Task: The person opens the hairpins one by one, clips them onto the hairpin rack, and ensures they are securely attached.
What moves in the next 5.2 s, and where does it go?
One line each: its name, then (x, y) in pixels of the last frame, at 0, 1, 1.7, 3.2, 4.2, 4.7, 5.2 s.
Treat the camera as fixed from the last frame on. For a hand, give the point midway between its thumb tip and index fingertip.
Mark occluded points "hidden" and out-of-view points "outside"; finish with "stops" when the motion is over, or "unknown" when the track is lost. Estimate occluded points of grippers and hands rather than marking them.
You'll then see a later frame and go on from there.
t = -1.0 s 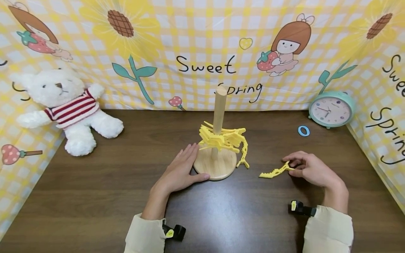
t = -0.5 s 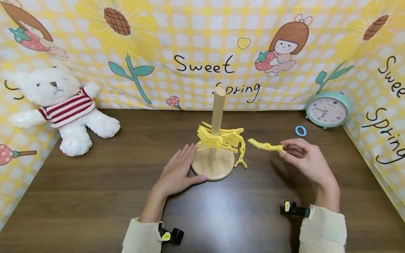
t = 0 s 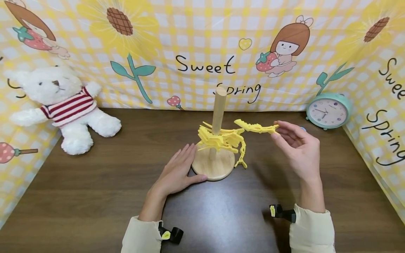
yellow hairpin: (256, 128) (239, 130) (226, 131) stops
right hand: (267, 129) (249, 131) (235, 134) (235, 133) (237, 146) (232, 160) (234, 159)

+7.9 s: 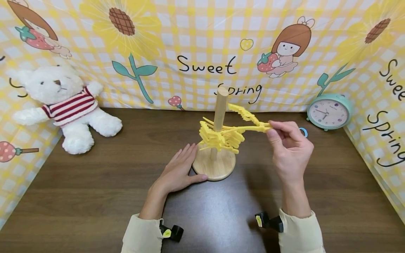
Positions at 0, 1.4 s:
yellow hairpin: (249, 119) (222, 129)
right hand: (261, 126) (234, 130)

